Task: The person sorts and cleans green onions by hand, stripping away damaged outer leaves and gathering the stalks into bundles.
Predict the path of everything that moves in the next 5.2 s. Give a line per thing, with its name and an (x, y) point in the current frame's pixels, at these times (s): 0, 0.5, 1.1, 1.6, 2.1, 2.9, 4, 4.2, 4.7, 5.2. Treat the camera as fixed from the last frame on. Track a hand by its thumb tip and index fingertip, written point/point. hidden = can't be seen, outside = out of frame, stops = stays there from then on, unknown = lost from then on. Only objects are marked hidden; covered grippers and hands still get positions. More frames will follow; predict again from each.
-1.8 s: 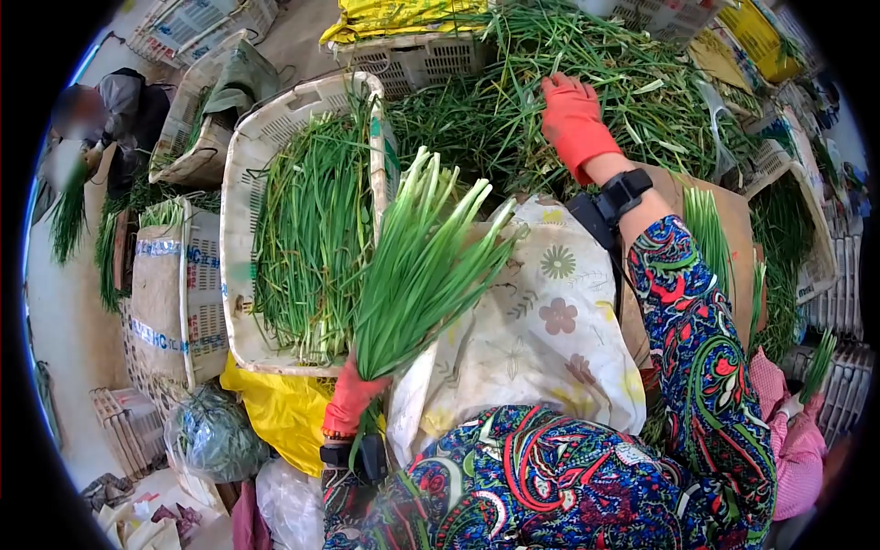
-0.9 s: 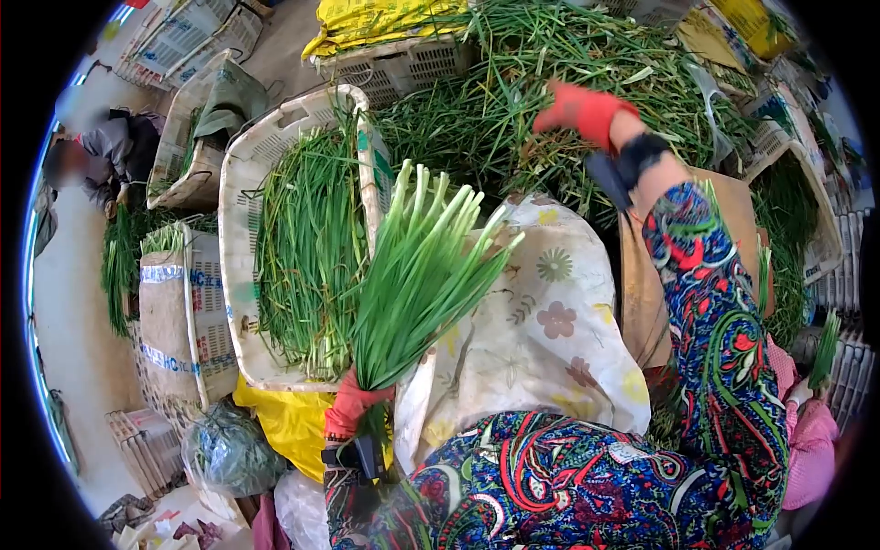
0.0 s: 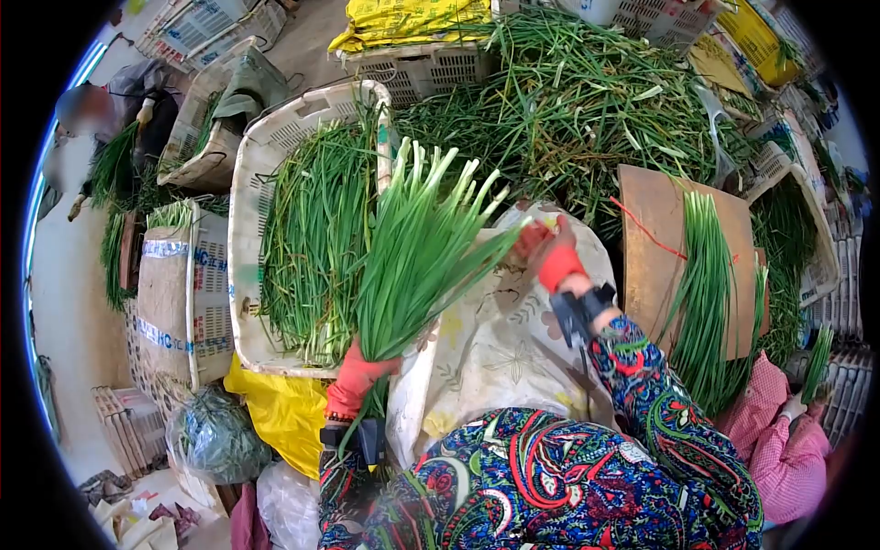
bunch of green onions: (415, 261) (470, 291) (463, 309) (400, 342) (422, 349) (448, 344) (416, 336) (423, 332) (440, 337) (445, 342)
left hand: (398, 363)/(384, 331) (415, 416)/(433, 362) (407, 340)/(423, 330) (371, 380)/(407, 371) (398, 384)/(423, 376) (432, 435)/(443, 386) (386, 421)/(447, 384) (393, 423)/(447, 383) (405, 420)/(445, 391) (416, 412)/(435, 374)
right hand: (558, 212)/(533, 220) (490, 234)/(460, 227) (455, 237)/(414, 255) (500, 293)/(476, 243) (431, 387)/(397, 373) (427, 181)/(415, 193) (508, 119)/(497, 104) (535, 93)/(538, 58) (548, 44)/(533, 40) (454, 266)/(451, 260)

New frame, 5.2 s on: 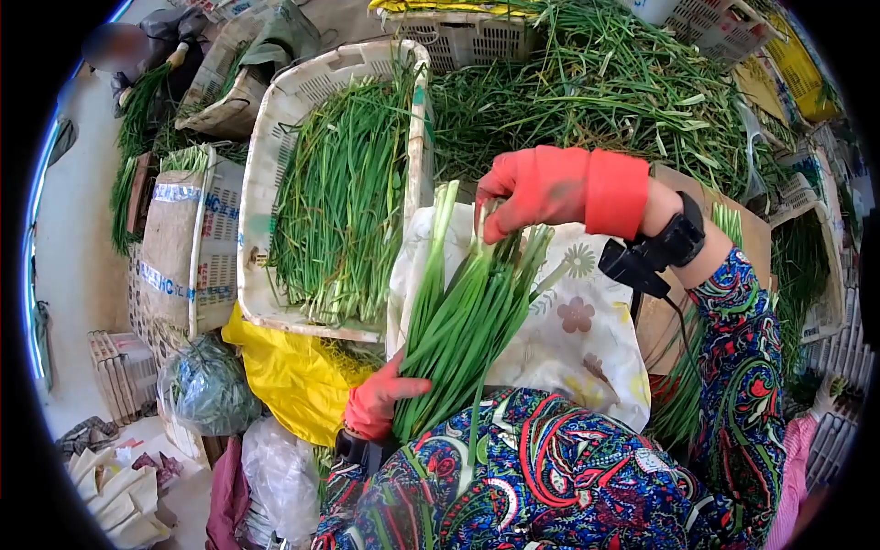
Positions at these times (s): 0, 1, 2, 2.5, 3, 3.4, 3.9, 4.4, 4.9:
bunch of green onions: (465, 313) (450, 310) (469, 303) (450, 301) (461, 301) (451, 281) (455, 298) (439, 305) (445, 319)
single green onion stalk: hidden hidden (509, 197) (515, 211) (546, 181) (850, 273) hidden hidden hidden
left hand: (427, 384)/(449, 346) (406, 369)/(463, 353) (423, 410)/(460, 385) (439, 411)/(449, 391) (413, 402)/(454, 377) (404, 360)/(450, 349) (410, 370)/(472, 358) (399, 382)/(466, 362) (407, 391)/(461, 356)
right hand: (493, 234)/(488, 228) (510, 231)/(497, 214) (578, 68)/(570, 79) (621, 133)/(611, 175) (579, 117)/(554, 122) (852, 240)/(843, 254) (615, 258)/(599, 229) (763, 44)/(743, 32) (474, 310)/(460, 283)

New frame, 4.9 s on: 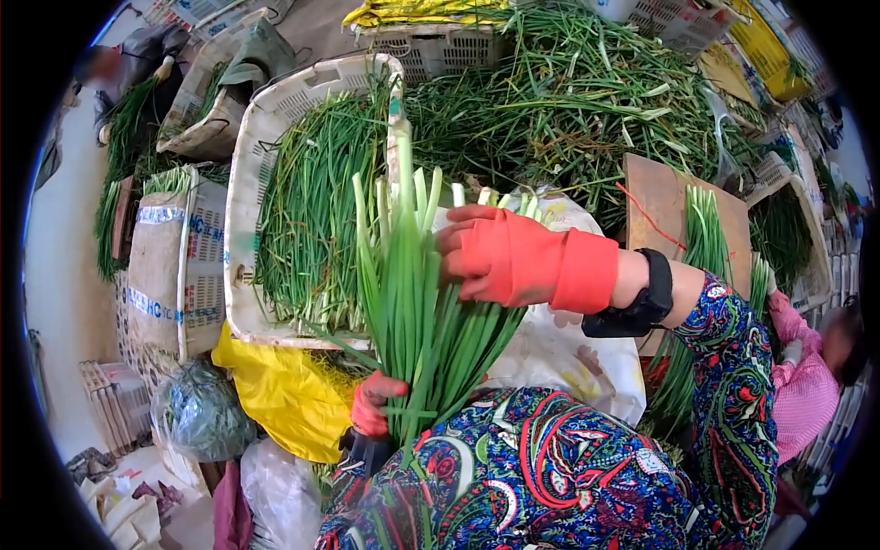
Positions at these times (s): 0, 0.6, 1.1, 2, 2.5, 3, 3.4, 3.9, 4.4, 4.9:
bunch of green onions: (433, 313) (464, 310) (427, 305) (429, 297) (414, 296) (445, 291) (429, 290) (454, 286) (578, 59) (523, 51)
left hand: (402, 386)/(452, 351) (416, 408)/(461, 375) (414, 399)/(464, 357) (402, 390)/(463, 366) (389, 374)/(447, 352) (416, 379)/(458, 350) (383, 353)/(452, 343) (430, 335)/(405, 272) (366, 314)/(374, 273) (547, 217)/(589, 155)
right hand: (462, 299)/(445, 275) (523, 53)/(510, 54) (496, 276)/(501, 229) (546, 101)/(525, 47) (528, 206)/(495, 180) (483, 59)/(463, 36) (517, 190)/(491, 199) (445, 180)/(417, 156) unknown

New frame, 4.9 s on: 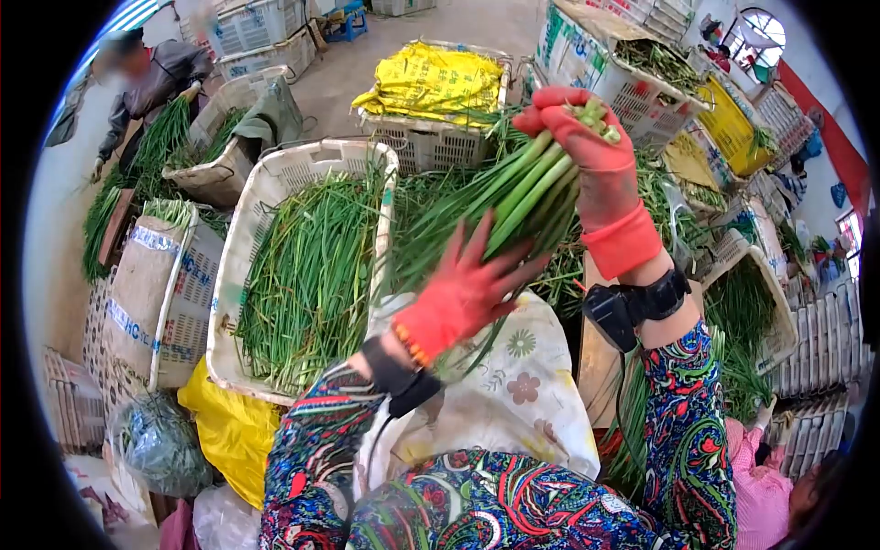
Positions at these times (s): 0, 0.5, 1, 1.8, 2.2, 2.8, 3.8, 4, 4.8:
bunch of green onions: (502, 199) (435, 283) (410, 317) (424, 342) (405, 345) (641, 317) (652, 361) stops
left hand: (511, 305)/(545, 257) (372, 341)/(403, 333) (402, 358)/(441, 357) (344, 378)/(354, 348) (306, 398)/(327, 361) (349, 281)/(348, 228) (388, 303)/(405, 261) (368, 310)/(381, 271) (294, 386)/(284, 372)
right hand: (554, 113)/(543, 97) (396, 408)/(364, 397) (403, 407)/(375, 396) (357, 403)/(311, 360) (388, 385)/(342, 337) (649, 321)/(652, 268) (703, 346)/(724, 337) (750, 342)/(748, 331) (367, 372)/(360, 363)

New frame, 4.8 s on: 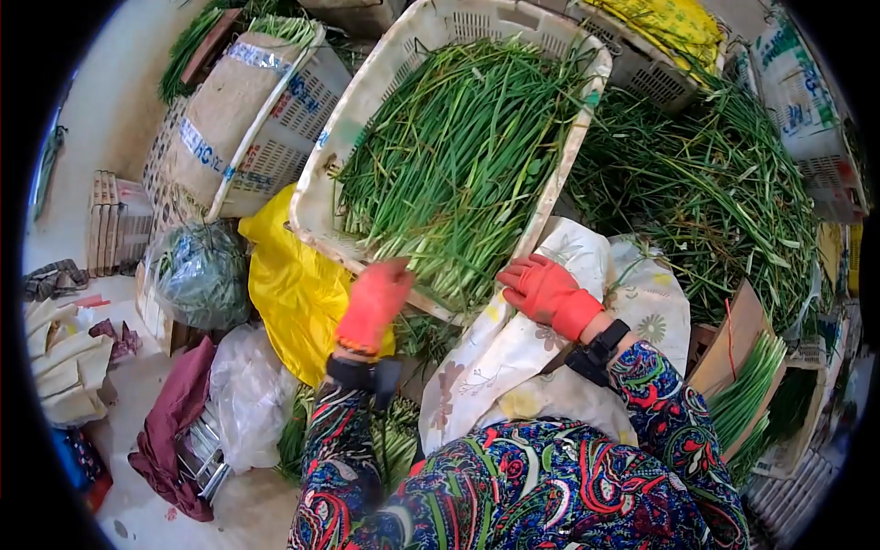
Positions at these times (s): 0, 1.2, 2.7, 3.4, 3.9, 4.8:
bunch of green onions: hidden (426, 157) (478, 160) (572, 369) (642, 315) (597, 228)
left hand: (409, 275)/(401, 253) (355, 198)/(347, 194) (482, 257)/(446, 229) (584, 321)/(639, 160) (622, 338)/(617, 353) (614, 218)/(605, 206)
right hand: (511, 294)/(504, 279) (496, 272)/(495, 266) (467, 196)/(450, 208) (660, 389)/(627, 395) (761, 295)/(756, 236) (618, 197)/(599, 198)

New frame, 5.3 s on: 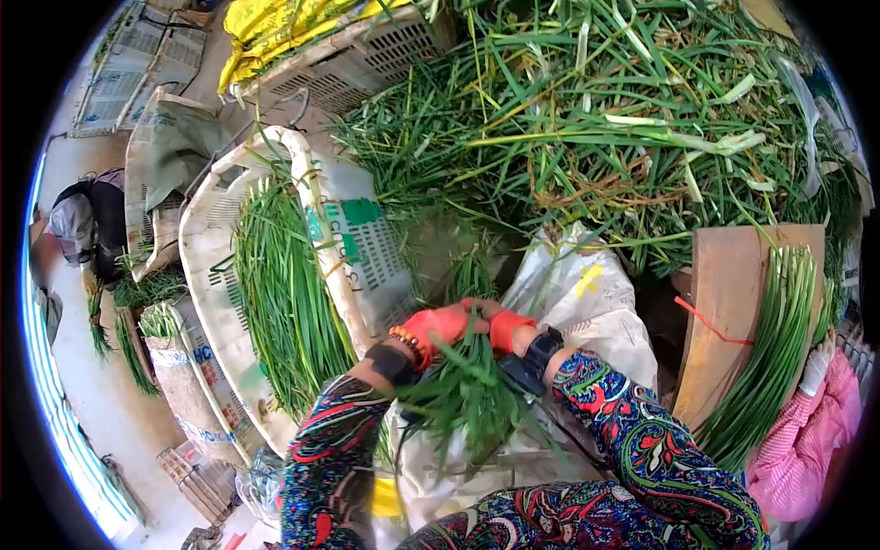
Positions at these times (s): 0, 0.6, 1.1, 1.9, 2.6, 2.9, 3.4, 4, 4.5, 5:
bunch of green onions: (470, 344) (371, 353) outside (411, 433) (421, 459) (423, 467) (429, 471) (431, 463) (430, 471) (444, 466)
left hand: (480, 346)/(498, 330) (414, 464)/(403, 413) outside (405, 514)/(391, 491) (398, 513)/(375, 498) (392, 515)/(373, 504) (390, 515)/(374, 503) (402, 512)/(379, 504) (411, 516)/(382, 512) (392, 508)/(383, 500)
right hand: (461, 298)/(453, 302) (358, 322)/(351, 325) outside/(330, 535) (679, 301)/(624, 260) (479, 427)/(457, 406) (458, 417)/(436, 427) (625, 234)/(629, 146) (658, 346)/(589, 338) (461, 491)/(480, 473) (439, 431)/(458, 358)

